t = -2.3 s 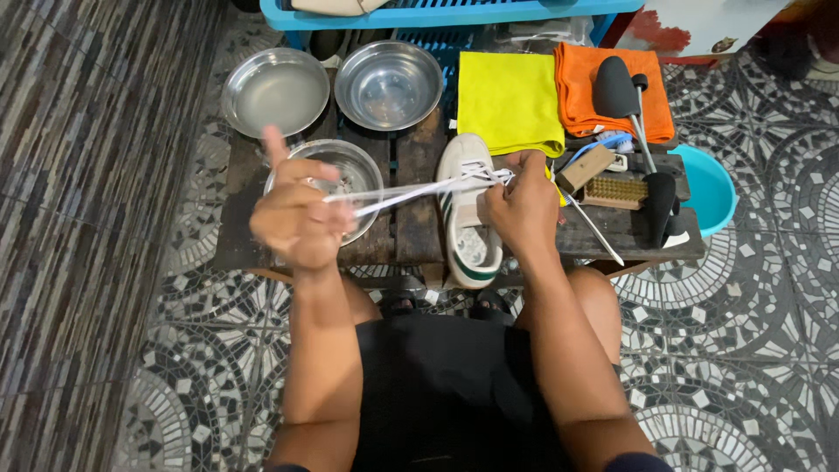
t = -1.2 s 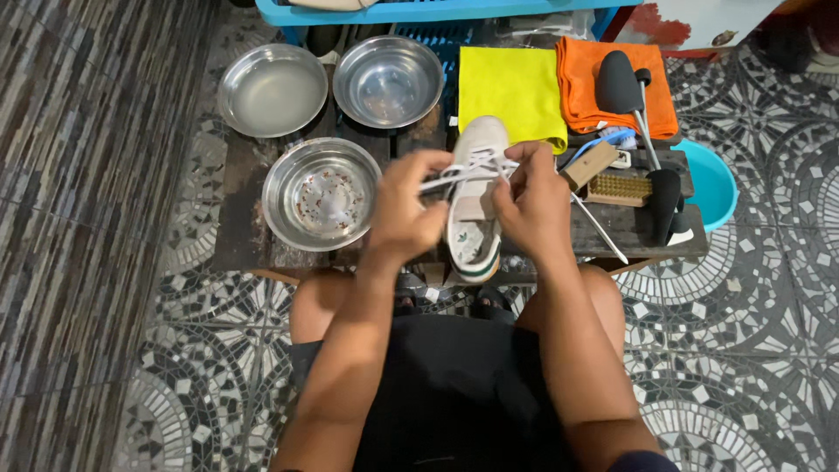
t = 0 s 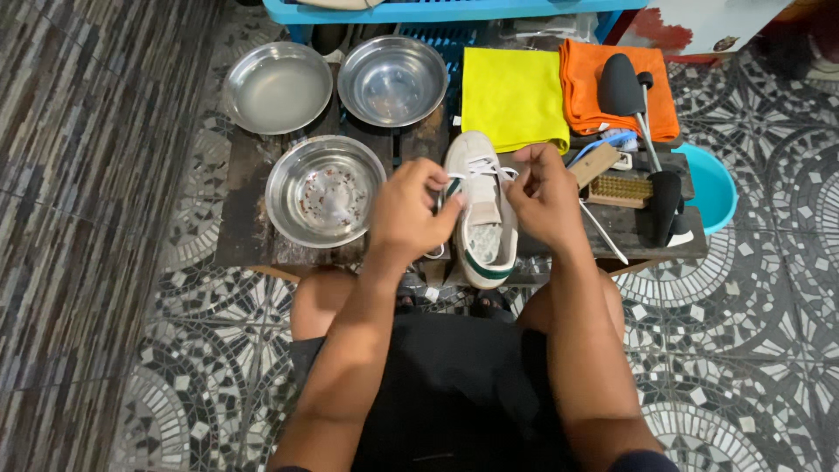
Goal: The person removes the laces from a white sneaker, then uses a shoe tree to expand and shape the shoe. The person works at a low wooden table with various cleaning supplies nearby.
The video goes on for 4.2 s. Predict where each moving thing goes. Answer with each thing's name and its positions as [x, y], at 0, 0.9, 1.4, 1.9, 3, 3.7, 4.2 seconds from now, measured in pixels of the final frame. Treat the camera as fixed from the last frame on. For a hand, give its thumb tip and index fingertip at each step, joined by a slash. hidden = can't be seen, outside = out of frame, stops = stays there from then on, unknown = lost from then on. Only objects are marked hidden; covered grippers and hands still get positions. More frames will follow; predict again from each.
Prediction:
white sneaker with green stripes: [481, 210] [467, 224] [469, 222] [464, 224] [468, 223] [455, 215] [459, 213]
white shoelace: [480, 170] [457, 187] [487, 174] [455, 186] [511, 181] [531, 178] [512, 179]
left hand: [462, 203]/[444, 184] [448, 194]/[445, 186] [444, 194]/[444, 187] [442, 195]/[442, 192] [446, 194]/[444, 190] [434, 185]/[438, 179] [433, 187]/[433, 174]
right hand: [510, 184]/[519, 158] [466, 202]/[460, 151] [532, 165]/[543, 140] [457, 197]/[457, 159] [591, 168]/[603, 143] [465, 171]/[462, 155] [634, 184]/[650, 155]

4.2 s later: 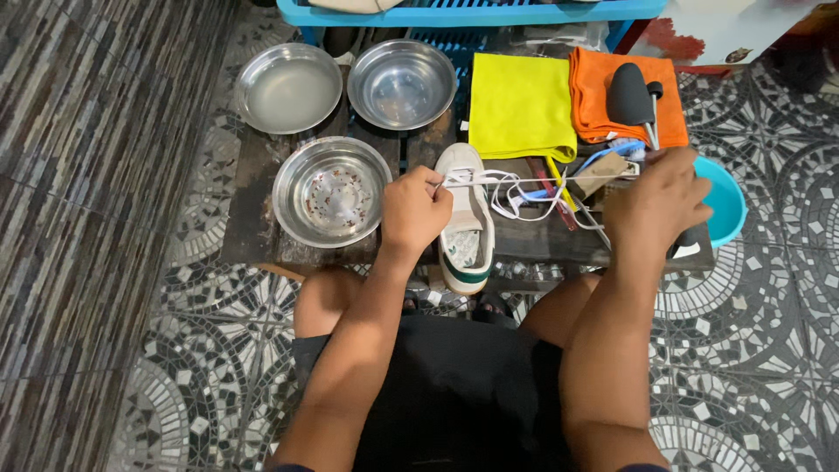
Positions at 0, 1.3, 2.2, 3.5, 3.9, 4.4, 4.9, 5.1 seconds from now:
white shoelace: [518, 187] [555, 198] [471, 181] [457, 174] [442, 189] [491, 186] stops
left hand: [439, 192]/[439, 180] [465, 193]/[467, 185] [443, 175]/[456, 177] [398, 150]/[402, 157] [331, 160]/[330, 147] [477, 203]/[480, 188] [460, 191]/[458, 200] [461, 200]/[459, 205]
right hand: [641, 197]/[657, 169] [476, 206]/[492, 170] [498, 206]/[514, 175] [495, 208]/[508, 178] [495, 212]/[509, 179] [493, 205]/[499, 176] stops

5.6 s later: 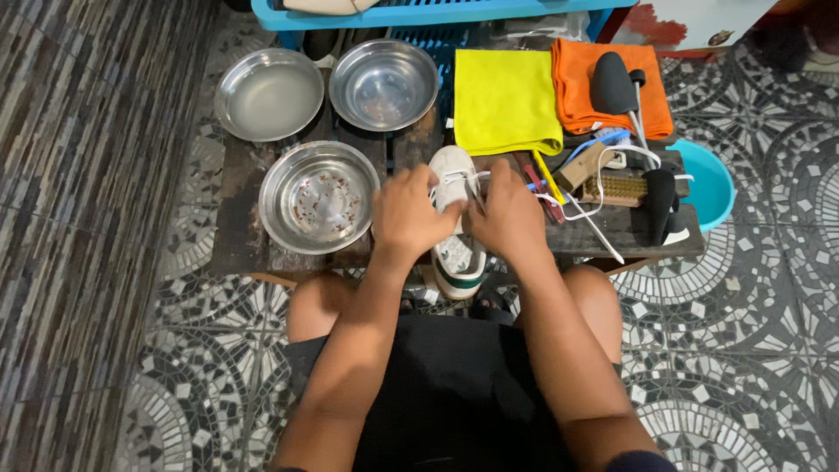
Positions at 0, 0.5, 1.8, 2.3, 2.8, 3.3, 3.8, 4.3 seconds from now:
white shoelace: [465, 178] [539, 198] [543, 198] [495, 167] [540, 197] [494, 171] [540, 194] [495, 172]
left hand: [459, 206]/[434, 187] [434, 198]/[433, 187] [435, 198]/[430, 191] [434, 198]/[418, 176] [431, 198]/[426, 193] [426, 199]/[423, 185] [434, 200]/[428, 180] [436, 197]/[429, 182]
right hand: [471, 204]/[487, 177] [456, 199]/[450, 137] [448, 189]/[449, 152] [530, 169]/[546, 121] [441, 187]/[441, 148] [545, 134]/[555, 106] [449, 173]/[443, 143] [548, 156]/[554, 122]

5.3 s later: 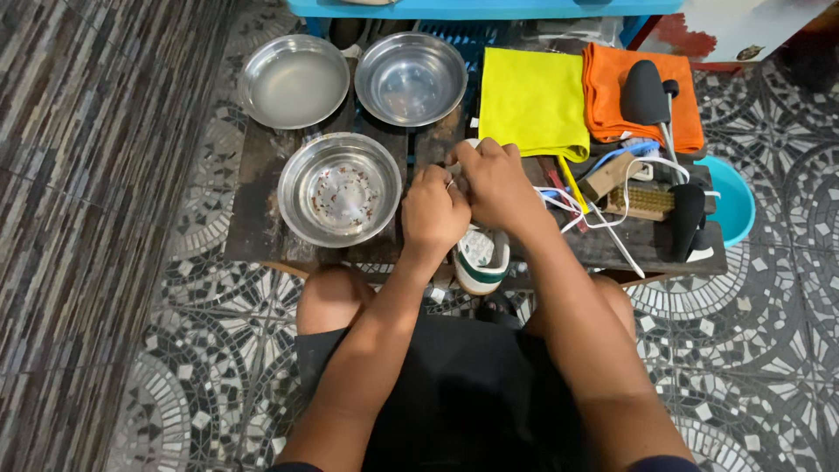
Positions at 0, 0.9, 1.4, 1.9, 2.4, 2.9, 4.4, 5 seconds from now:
white shoelace: [557, 201] [516, 181] [504, 173] [508, 173] [502, 178] [486, 183] [470, 174] [474, 186]
left hand: [450, 187]/[449, 182] [460, 191]/[474, 175] [491, 189]/[478, 190] [481, 176]/[482, 192] [477, 180]/[484, 188] [405, 190]/[398, 201] [434, 165]/[438, 160] [451, 204]/[462, 193]
right hand: [463, 191]/[457, 163] [507, 190]/[549, 141] [506, 191]/[520, 164] [513, 193]/[526, 166] [511, 199]/[527, 169] [510, 201]/[526, 170] [499, 207]/[509, 178] [508, 200]/[512, 174]

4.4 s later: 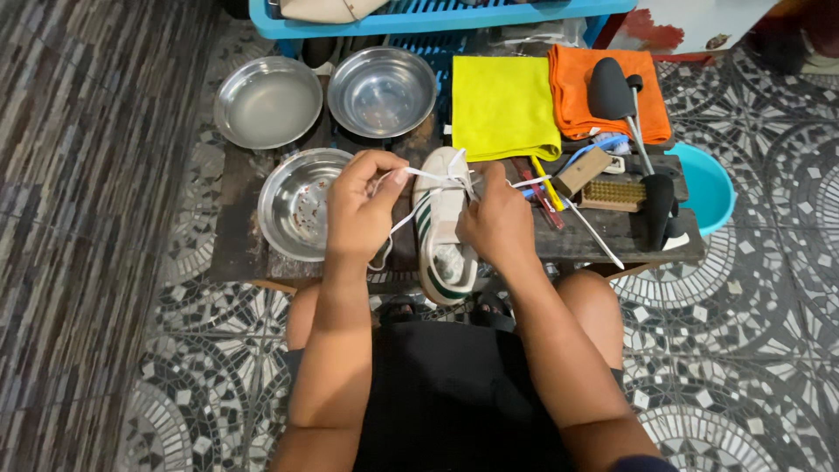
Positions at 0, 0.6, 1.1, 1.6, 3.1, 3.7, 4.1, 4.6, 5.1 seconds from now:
white shoelace: [439, 178] [447, 190] [450, 180] [454, 163] [478, 136] [505, 217] [478, 206] [480, 209] [484, 215]
left hand: [404, 171]/[407, 167] [426, 209]/[436, 197] [458, 204]/[428, 186] [444, 209]/[430, 211] [451, 204]/[436, 178] stops
right hand: [475, 209]/[482, 179] [484, 201]/[486, 175] [460, 193]/[466, 159] [458, 167]/[445, 149] outside/[571, 23] [541, 232]/[556, 198] [452, 200]/[447, 178] [453, 173]/[449, 172] [455, 153]/[449, 150]

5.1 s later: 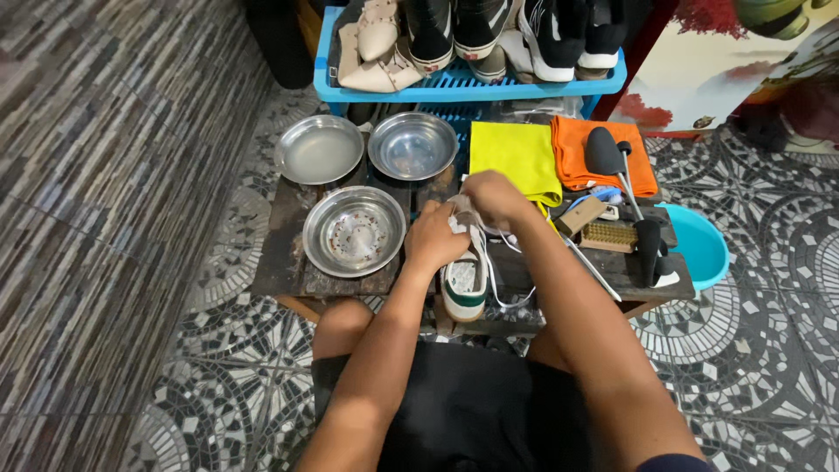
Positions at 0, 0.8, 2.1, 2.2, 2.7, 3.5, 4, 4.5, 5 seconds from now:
white shoelace: [493, 249] [515, 217] [492, 212] [496, 211] [488, 219] [483, 239] [481, 244] [483, 221] [496, 242]
left hand: [465, 238]/[456, 212] [464, 216]/[458, 209] [475, 226]/[471, 193] [483, 217]/[485, 202] [483, 217]/[473, 204] [450, 200]/[457, 200] [429, 182]/[436, 182] [492, 238]/[501, 259] [485, 231]/[496, 231]
right hand: [469, 195]/[464, 194] [511, 185]/[524, 193] [480, 195]/[474, 190] [486, 190]/[478, 182] [487, 208]/[486, 204] [502, 258]/[495, 258] [525, 287]/[517, 290] [496, 215]/[471, 216] [506, 209]/[503, 209]

